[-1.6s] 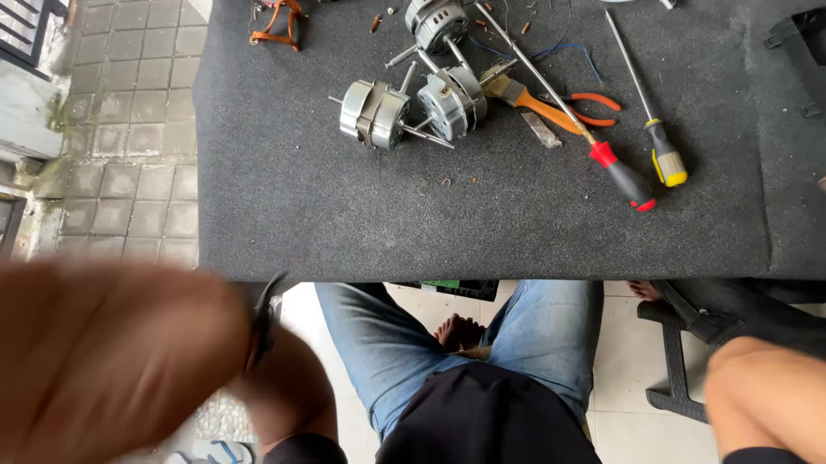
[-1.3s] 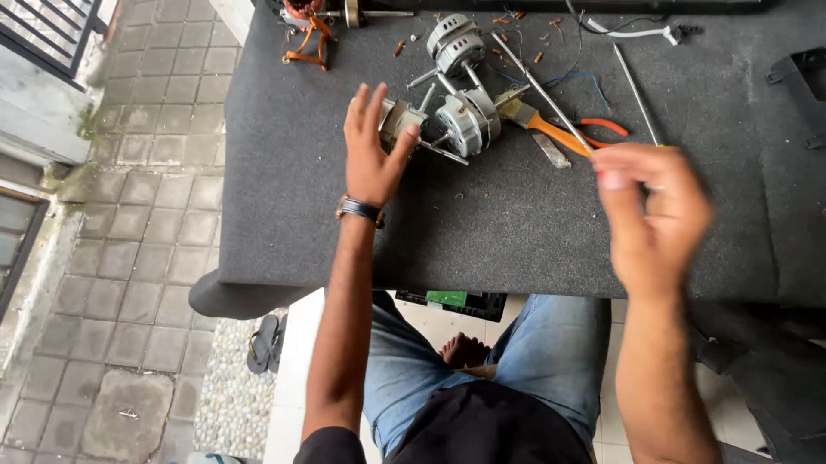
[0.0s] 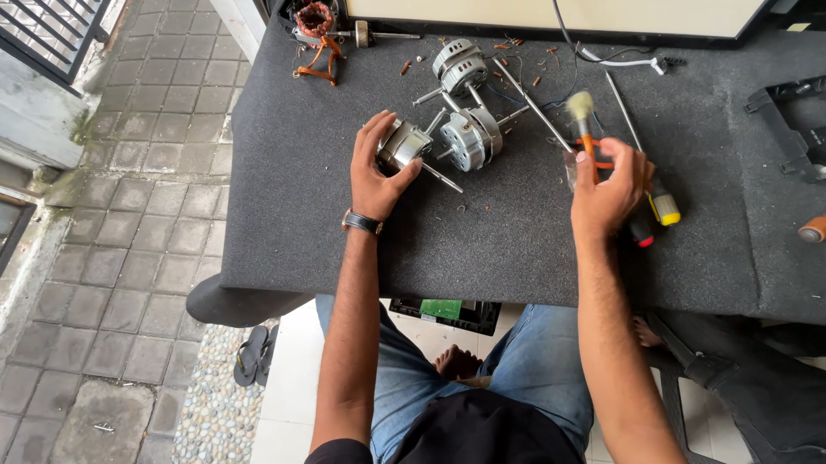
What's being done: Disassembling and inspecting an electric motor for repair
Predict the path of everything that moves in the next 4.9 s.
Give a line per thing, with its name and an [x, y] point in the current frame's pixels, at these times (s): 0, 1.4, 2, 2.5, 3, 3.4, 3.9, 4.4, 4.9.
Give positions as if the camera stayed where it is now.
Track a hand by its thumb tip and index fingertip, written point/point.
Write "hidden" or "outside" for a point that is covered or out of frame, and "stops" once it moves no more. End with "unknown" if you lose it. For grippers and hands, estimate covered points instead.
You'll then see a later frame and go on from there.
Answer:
shiny silver electric motor: [404, 146] [378, 145] [339, 145] [321, 142] [333, 146] [429, 149] [440, 155] [448, 148] [458, 140]
long red and black screwdriver: [568, 148] [544, 179] [459, 92] [389, 50] [437, 101] [589, 244] [552, 233] [566, 236] [544, 261]
orange-handled paintbrush: [586, 133] [591, 161] stops
grey electric motor with brown band: [472, 138] [472, 138] [452, 120] [413, 72] [407, 61] stops
grey vented electric motor: [460, 67] [460, 67] [460, 67] [459, 45] stops
left hand: [424, 161]/[394, 116] [407, 157]/[352, 112] [369, 145]/[316, 125] [361, 143]/[308, 130] [371, 149]/[320, 132] [456, 166]/[430, 125] [472, 163]/[435, 108] [479, 154]/[447, 105] [478, 166]/[439, 97]
right hand: [577, 156]/[600, 146] [564, 230]/[554, 226] [451, 149]/[467, 148] [411, 101]/[426, 97] [449, 164]/[455, 151] [572, 308]/[569, 295] [572, 320]/[570, 270] [601, 293]/[574, 275] [576, 363]/[569, 313]

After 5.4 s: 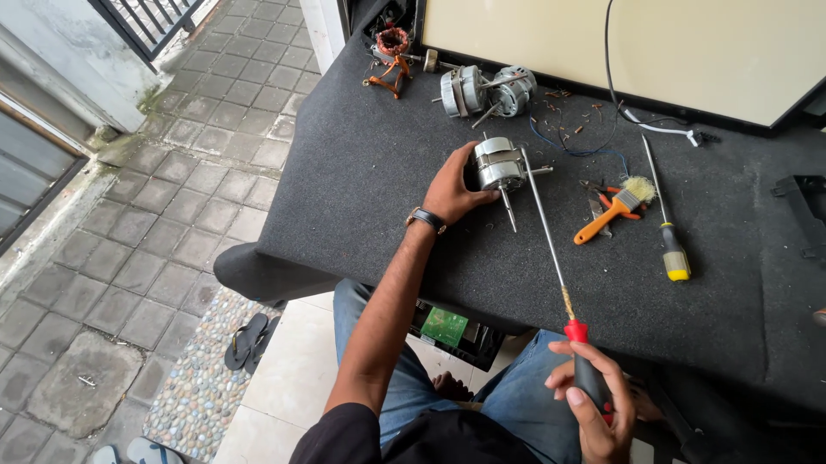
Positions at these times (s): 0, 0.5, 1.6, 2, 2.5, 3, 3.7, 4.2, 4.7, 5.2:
shiny silver electric motor: [499, 165] [463, 143] [491, 156] stops
long red and black screwdriver: [564, 293] [581, 295] [575, 273] [577, 277] [582, 273] [580, 268] [587, 267] [589, 270] [594, 263] [572, 256]
left hand: [497, 197]/[478, 142] [478, 147]/[456, 108] [500, 154]/[490, 126] stops
right hand: [575, 392]/[574, 347] [602, 412]/[600, 360] [624, 382]/[604, 333] [650, 381]/[613, 338] [649, 376]/[624, 331] [649, 369]/[619, 328] [638, 365]/[613, 331] [644, 365]/[617, 335] [656, 361]/[661, 313] [620, 347]/[594, 307]

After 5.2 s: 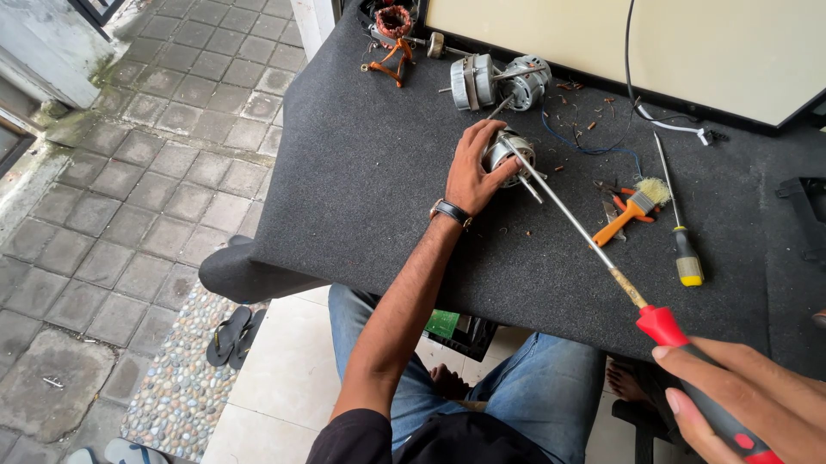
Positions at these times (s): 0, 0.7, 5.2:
right hand: [680, 386]/[656, 345] [702, 381]/[666, 367] unknown

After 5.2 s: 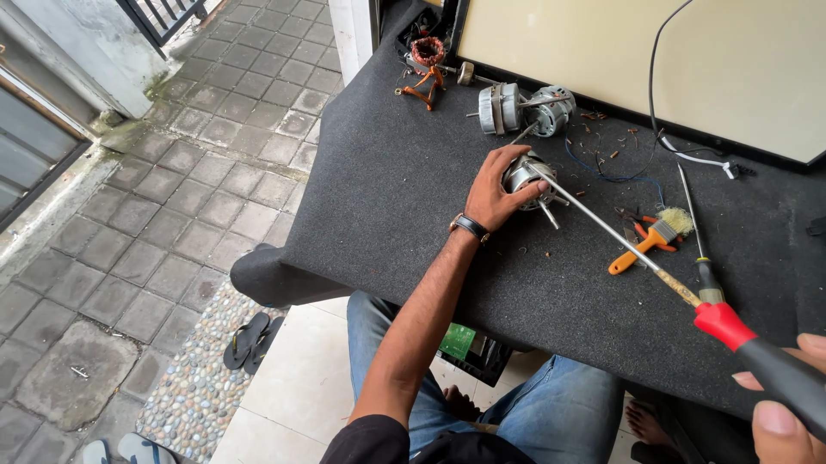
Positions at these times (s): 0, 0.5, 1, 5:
left hand: [544, 185]/[532, 151] [543, 185]/[531, 151] [543, 186]/[531, 152] [495, 189]/[490, 195]

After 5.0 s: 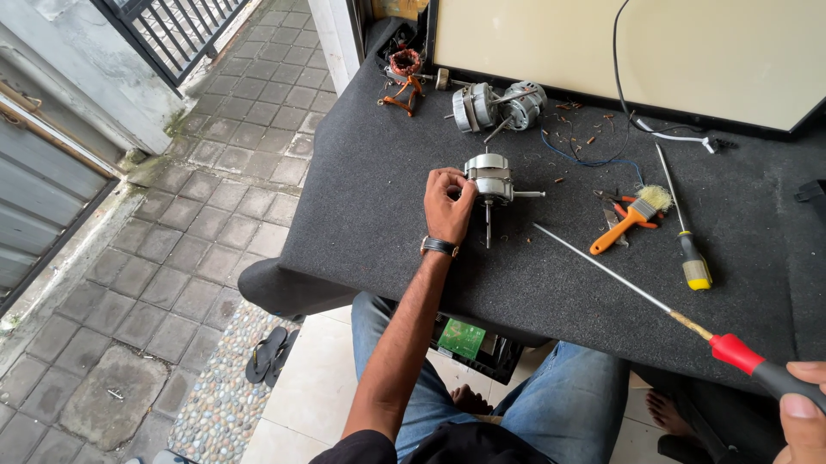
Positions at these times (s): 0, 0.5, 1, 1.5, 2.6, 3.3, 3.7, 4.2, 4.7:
shiny silver electric motor: [488, 179] [488, 179] [488, 179] [488, 179] [503, 150] [554, 180] stops
long red and black screwdriver: hidden [687, 322] [665, 317] [644, 312] [596, 334] [634, 340] [613, 336] [580, 347] [577, 347]
small silver screw: hidden hidden [454, 184] hidden hidden [458, 202] stops
left hand: [470, 182]/[466, 189] [470, 182]/[467, 188] [454, 189]/[451, 196] [473, 220]/[457, 177] [512, 181]/[480, 125] [553, 206]/[573, 151] [534, 211]/[536, 149] [536, 207]/[536, 156] [535, 206]/[534, 161]

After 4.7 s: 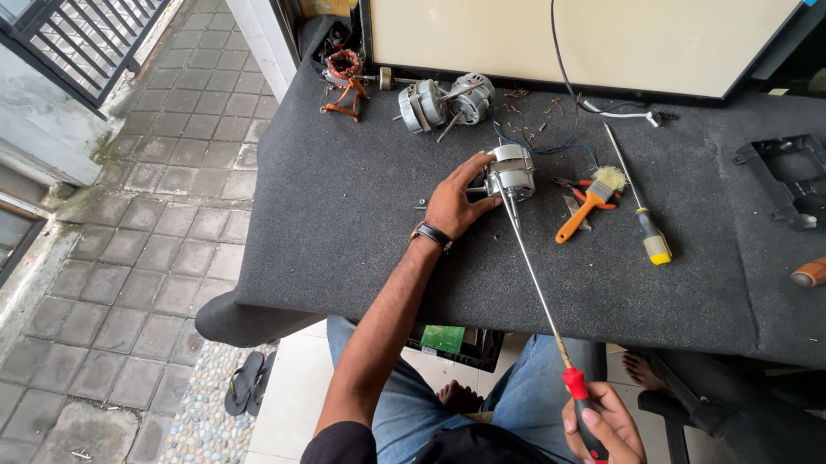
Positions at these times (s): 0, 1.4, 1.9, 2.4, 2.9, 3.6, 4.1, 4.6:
long red and black screwdriver: [559, 340] [562, 338] [585, 334] [598, 333] [601, 331] [662, 302] [683, 298] hidden
left hand: [499, 203]/[493, 156] [500, 197]/[488, 157] [506, 195]/[496, 156] [509, 195]/[495, 155] [508, 198]/[493, 156] [510, 200]/[491, 164] [510, 199]/[491, 164] [512, 199]/[487, 178]
right hand: [588, 414]/[568, 391] [595, 406]/[568, 390] [611, 399]/[603, 384] [641, 393]/[617, 357] [650, 387]/[616, 352] [785, 381]/[799, 355] [786, 373]/[778, 362] unknown

